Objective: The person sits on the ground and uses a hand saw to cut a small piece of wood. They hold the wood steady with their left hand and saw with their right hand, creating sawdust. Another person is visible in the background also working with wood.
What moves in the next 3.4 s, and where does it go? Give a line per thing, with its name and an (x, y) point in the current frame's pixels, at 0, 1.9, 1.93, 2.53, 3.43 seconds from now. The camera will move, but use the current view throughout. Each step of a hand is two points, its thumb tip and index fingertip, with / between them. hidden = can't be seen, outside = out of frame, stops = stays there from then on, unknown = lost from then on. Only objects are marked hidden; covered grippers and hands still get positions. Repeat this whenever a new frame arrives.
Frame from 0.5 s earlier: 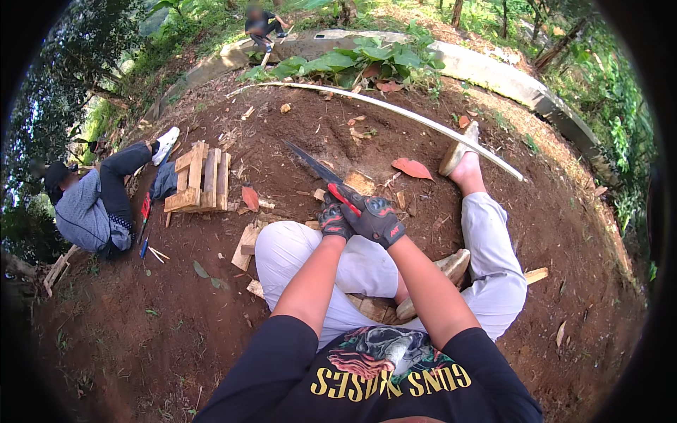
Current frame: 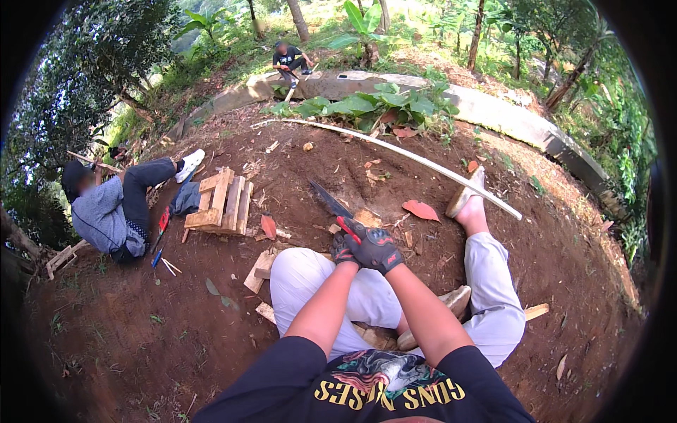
hand saw with red handle: (341, 214) (402, 268) (402, 269) (341, 214) (351, 212)
right hand: (348, 240)/(342, 219) (426, 313)/(425, 289) (426, 313)/(424, 290) (357, 242)/(351, 222) (369, 246)/(366, 225)

